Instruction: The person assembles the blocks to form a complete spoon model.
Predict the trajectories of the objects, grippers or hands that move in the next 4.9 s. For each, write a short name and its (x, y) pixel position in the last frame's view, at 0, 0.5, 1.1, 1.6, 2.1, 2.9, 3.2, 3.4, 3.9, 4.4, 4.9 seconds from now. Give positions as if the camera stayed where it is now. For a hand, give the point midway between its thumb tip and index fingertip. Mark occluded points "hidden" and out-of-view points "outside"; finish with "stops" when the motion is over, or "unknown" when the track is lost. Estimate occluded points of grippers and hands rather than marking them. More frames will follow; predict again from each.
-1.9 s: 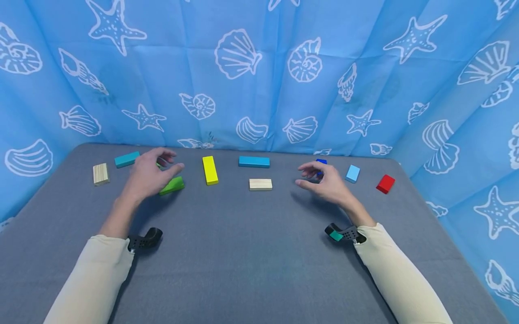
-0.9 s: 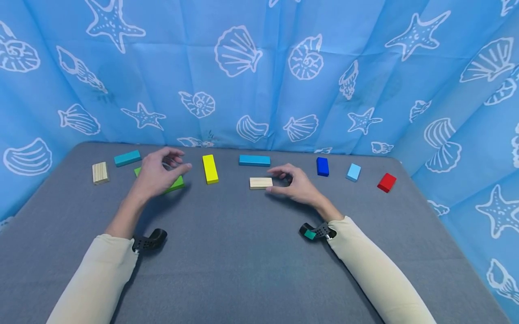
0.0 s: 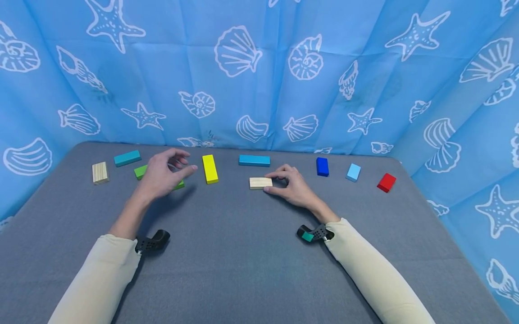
long yellow block: (210, 168) (210, 168) (210, 167) (211, 168) (215, 168) (252, 199) (258, 208) (257, 211) (258, 215) stops
left hand: (197, 162) (206, 165) (214, 164) (215, 167) (221, 167) (259, 198) (265, 207) (266, 211) (266, 214) (266, 215) (268, 209)

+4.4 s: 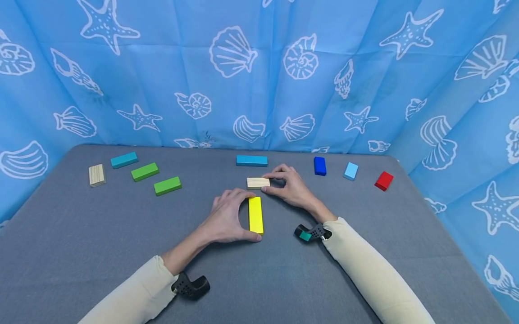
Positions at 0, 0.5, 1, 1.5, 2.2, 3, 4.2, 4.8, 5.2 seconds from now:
right hand: (268, 183) (268, 183) (268, 183) (268, 184) (265, 192) (266, 193) (275, 183) (340, 168) (380, 169)

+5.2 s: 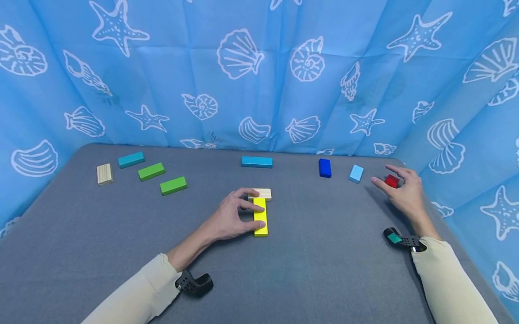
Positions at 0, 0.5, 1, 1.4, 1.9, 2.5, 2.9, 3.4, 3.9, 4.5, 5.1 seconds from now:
red block: (392, 182) (392, 182) (390, 184) (390, 184) (390, 183) (371, 175) (343, 182) (324, 194) (306, 212) (284, 243) (268, 253)
right hand: (386, 172) (395, 177) (395, 181) (395, 182) (394, 182) (375, 173) (348, 182) (327, 194) (308, 212) (286, 243) (270, 253)

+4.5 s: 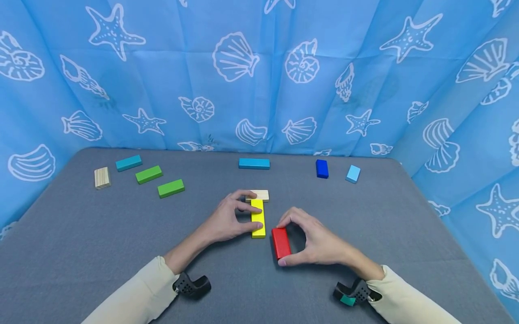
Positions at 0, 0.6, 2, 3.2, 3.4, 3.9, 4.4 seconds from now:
red block: (281, 244) (265, 254) (260, 252) stops
right hand: (283, 244) (267, 254) (263, 254) (321, 187) (334, 181) (352, 176) (358, 174)

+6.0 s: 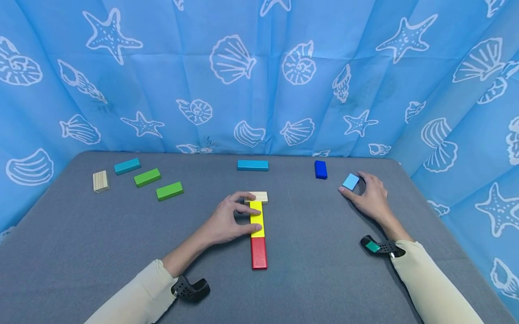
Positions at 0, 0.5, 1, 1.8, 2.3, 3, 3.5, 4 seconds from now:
light blue block: (350, 182) (349, 183) (343, 178) (315, 199) (287, 232) (264, 277) (261, 285) (261, 286)
right hand: (356, 182) (355, 182) (348, 179) (319, 201) (291, 233) (266, 276) (263, 286) (262, 288)

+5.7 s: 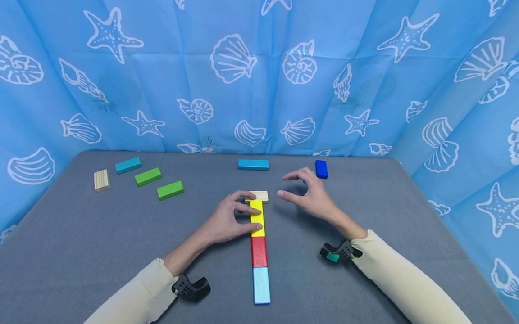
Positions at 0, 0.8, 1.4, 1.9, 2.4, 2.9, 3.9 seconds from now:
long teal block: (253, 165) (253, 165) (253, 165) (254, 164) (254, 166) (254, 173) (255, 186)
right hand: (287, 187) (283, 166) (274, 161) (271, 164) (271, 166) (272, 174) (273, 185)

